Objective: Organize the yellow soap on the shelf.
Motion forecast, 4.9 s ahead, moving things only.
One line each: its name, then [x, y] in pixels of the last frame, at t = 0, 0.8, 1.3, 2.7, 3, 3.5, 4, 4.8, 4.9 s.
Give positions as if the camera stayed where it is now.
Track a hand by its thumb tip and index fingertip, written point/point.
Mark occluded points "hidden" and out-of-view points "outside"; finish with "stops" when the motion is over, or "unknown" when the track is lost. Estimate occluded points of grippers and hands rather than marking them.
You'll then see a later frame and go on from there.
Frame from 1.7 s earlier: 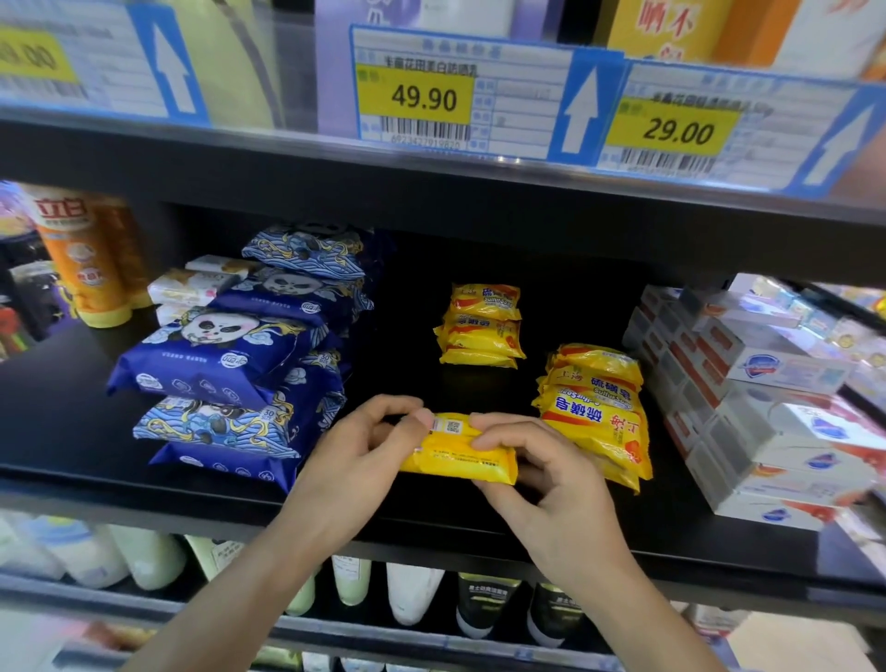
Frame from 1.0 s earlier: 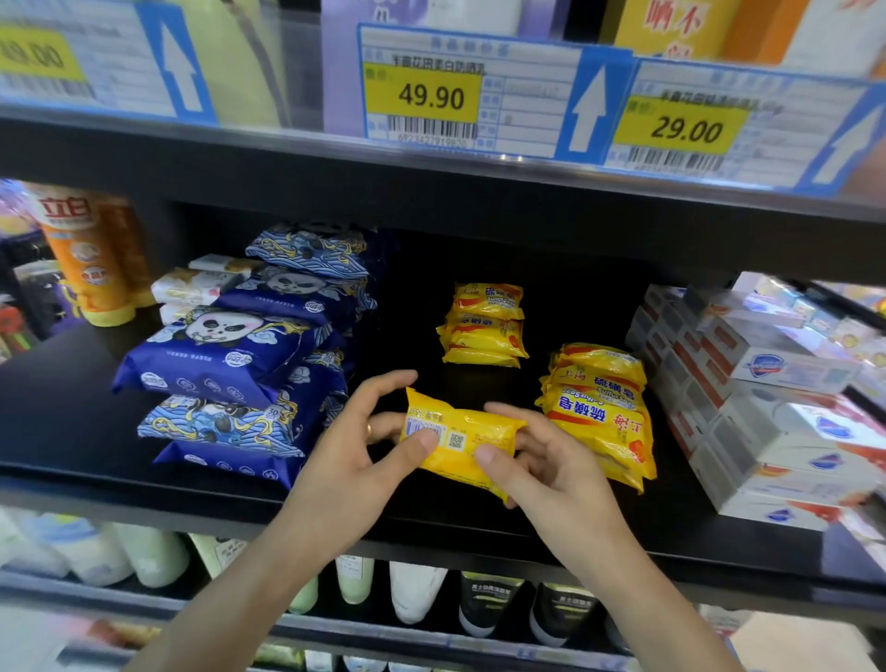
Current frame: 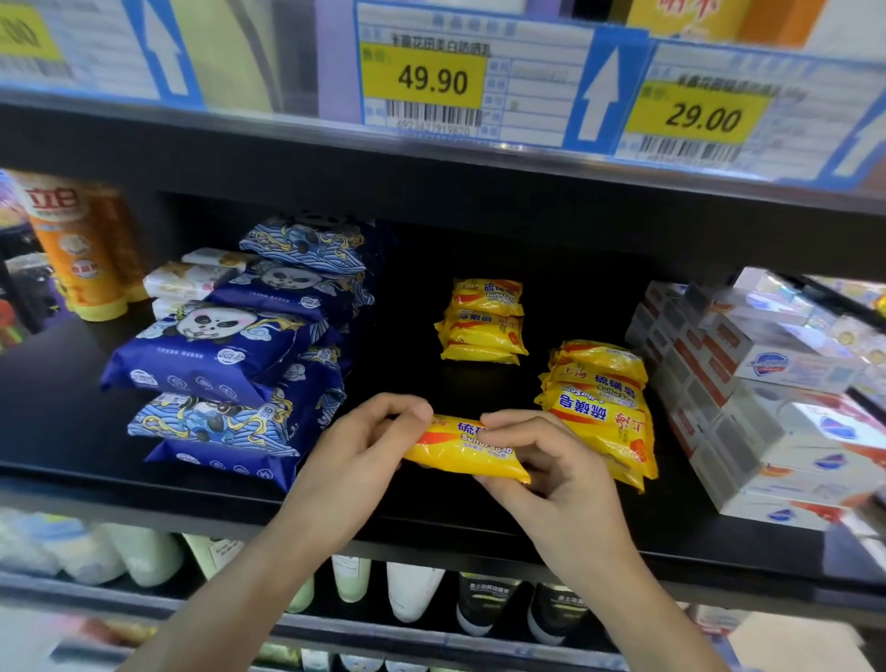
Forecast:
yellow sulfur soap packet: [464, 449] [453, 434] [465, 440] [599, 382] [608, 389] stops
yellow sulfur soap packet: [487, 294] [487, 294] [487, 294] [487, 294] [487, 294] [469, 276] [451, 425] [465, 433] [469, 432]
left hand: [420, 406]/[436, 404] [416, 434]/[414, 383] [431, 443]/[421, 375] [447, 476]/[449, 438] [447, 472]/[447, 436] [447, 447]/[439, 419] [432, 415]/[433, 418] [433, 434]/[447, 418] [438, 434]/[445, 412]
right hand: [476, 479]/[481, 443] [515, 427]/[504, 391] [487, 452]/[485, 428] [549, 345]/[553, 313] [493, 297]/[485, 270] [478, 290]/[479, 269] [457, 460]/[452, 375] [476, 442]/[487, 413] [480, 444]/[489, 406]

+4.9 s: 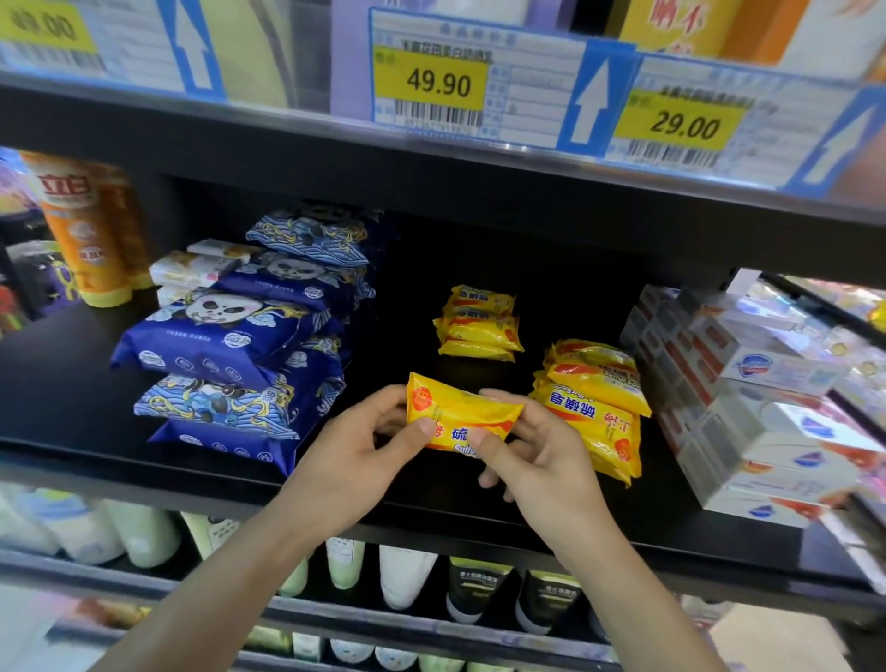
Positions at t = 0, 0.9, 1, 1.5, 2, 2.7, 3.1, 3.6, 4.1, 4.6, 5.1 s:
yellow sulfur soap packet: [462, 418] [460, 446] [458, 445] [446, 419] [455, 430] [473, 415] [459, 432] [450, 433] [592, 325] [596, 342] [600, 345]
left hand: [433, 422]/[441, 402] [426, 407]/[430, 393] [430, 415]/[429, 397] [413, 413]/[410, 371] [427, 430]/[432, 408] [397, 380]/[415, 427] [402, 379]/[433, 399] [416, 421]/[418, 374] [430, 435]/[441, 401] [431, 449]/[438, 418] [439, 456]/[438, 426]
right hand: [473, 433]/[483, 397] [467, 467]/[460, 430] [465, 469]/[458, 432] [513, 420]/[510, 377] [477, 436]/[470, 421] [486, 443]/[494, 410] [469, 468]/[477, 429] [429, 492]/[444, 434] [572, 347]/[566, 308] [589, 344]/[573, 322] [480, 337]/[474, 296]

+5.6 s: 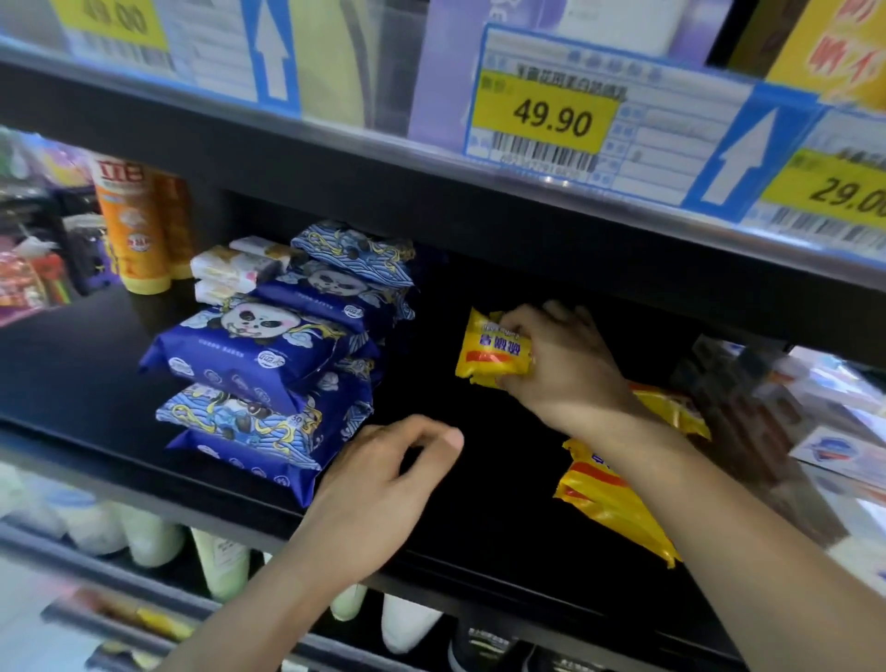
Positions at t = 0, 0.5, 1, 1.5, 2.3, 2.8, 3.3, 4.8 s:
yellow sulfur soap packet: [504, 351] [487, 498] [491, 498] [532, 479] [494, 506] [476, 490] [487, 485] [485, 509]
left hand: [454, 440]/[461, 433] [458, 451]/[458, 451] [451, 450]/[461, 449] [443, 423]/[464, 449] [475, 455]/[466, 438] [445, 466]/[432, 400] [460, 481]/[456, 431] [466, 480]/[471, 469]
right hand: [496, 380]/[498, 326] [471, 528]/[500, 410] [515, 481]/[508, 467] [547, 491]/[545, 454] [498, 526]/[508, 488] [552, 476]/[532, 443] [505, 496]/[516, 464] [454, 542]/[463, 482]

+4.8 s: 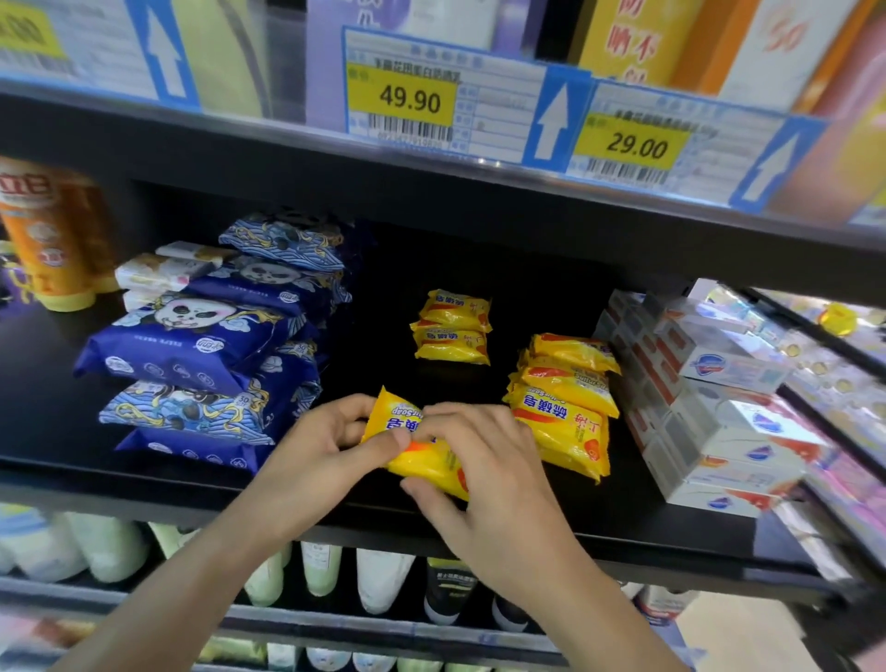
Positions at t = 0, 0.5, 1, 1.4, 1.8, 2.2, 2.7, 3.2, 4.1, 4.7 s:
yellow sulfur soap packet: [419, 443] [542, 468] [541, 476] stops
yellow sulfur soap packet: [451, 344] [451, 344] [451, 344] [437, 344] [427, 343] [406, 421] [407, 419] [427, 404] [413, 429] [410, 420]
left hand: [411, 434]/[416, 426] [414, 457]/[416, 422] [404, 452]/[410, 431] [401, 447]/[404, 428] [387, 403]/[395, 396] [406, 416]/[408, 405] [395, 423]/[409, 402] [382, 390]/[403, 400] [399, 407]/[405, 412] [386, 417]/[390, 393]
right hand: [404, 486]/[407, 435] [536, 521]/[531, 477] [460, 350]/[451, 330] [440, 366]/[433, 334] [436, 373]/[421, 324] [424, 452]/[399, 391] [445, 407]/[445, 386] [451, 420]/[451, 392] [438, 461]/[425, 426] [450, 408]/[454, 379]

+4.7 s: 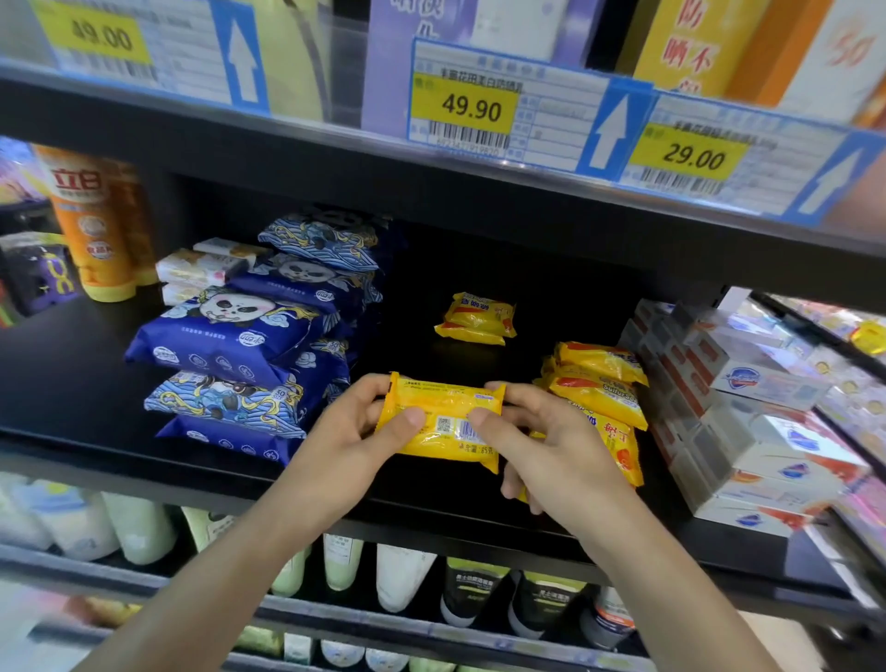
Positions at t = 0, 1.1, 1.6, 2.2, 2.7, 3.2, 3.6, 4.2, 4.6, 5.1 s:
yellow sulfur soap packet: [442, 420] [461, 402] [449, 426] [567, 413] [586, 462] [584, 461] [559, 461] stops
yellow sulfur soap packet: [479, 312] [479, 312] [479, 312] [479, 312] [479, 312] [479, 312] [479, 312] [473, 313] [478, 321] [470, 392]
left hand: [417, 416]/[420, 392] [381, 366]/[433, 430] [416, 418]/[423, 386] [430, 430]/[443, 403] [445, 464]/[455, 431] [442, 464]/[450, 435] [446, 455]/[451, 422] [437, 450]/[441, 424] [437, 443]/[438, 422] [423, 377]/[437, 378]
right hand: [481, 410]/[484, 382] [480, 429]/[490, 403] [447, 480]/[462, 431] [559, 446]/[551, 392] [581, 500]/[568, 440] [584, 509]/[561, 445] [550, 442]/[536, 398] [484, 332]/[478, 288] [495, 334]/[483, 287] [491, 421]/[467, 356]

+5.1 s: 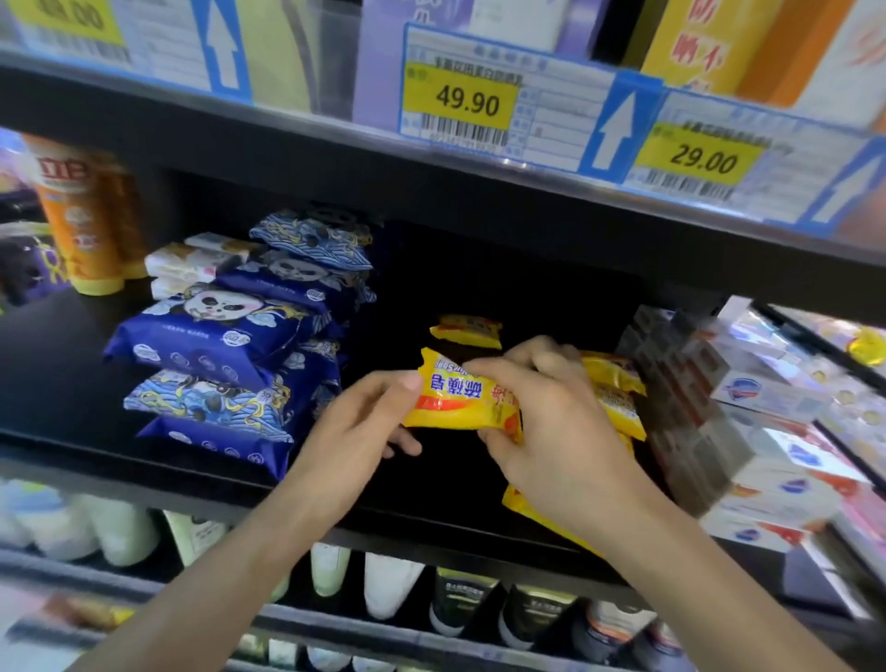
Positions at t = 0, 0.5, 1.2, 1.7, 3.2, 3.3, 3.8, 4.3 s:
yellow sulfur soap packet: [464, 398] [449, 412] [454, 410] [458, 409] [447, 419] [447, 418] [443, 412] [458, 405]
left hand: [415, 381]/[430, 381] [430, 415]/[430, 406] [422, 421]/[428, 396] [382, 364]/[421, 385] [414, 419]/[409, 374] [416, 419]/[410, 374] [415, 418]/[400, 356] [378, 375]/[408, 372]
right hand: [485, 427]/[461, 360] [483, 408]/[503, 360] [472, 420]/[471, 389] [476, 432]/[477, 396] [480, 390]/[477, 372] [478, 381]/[473, 366] [463, 416]/[458, 377] [486, 426]/[478, 395]

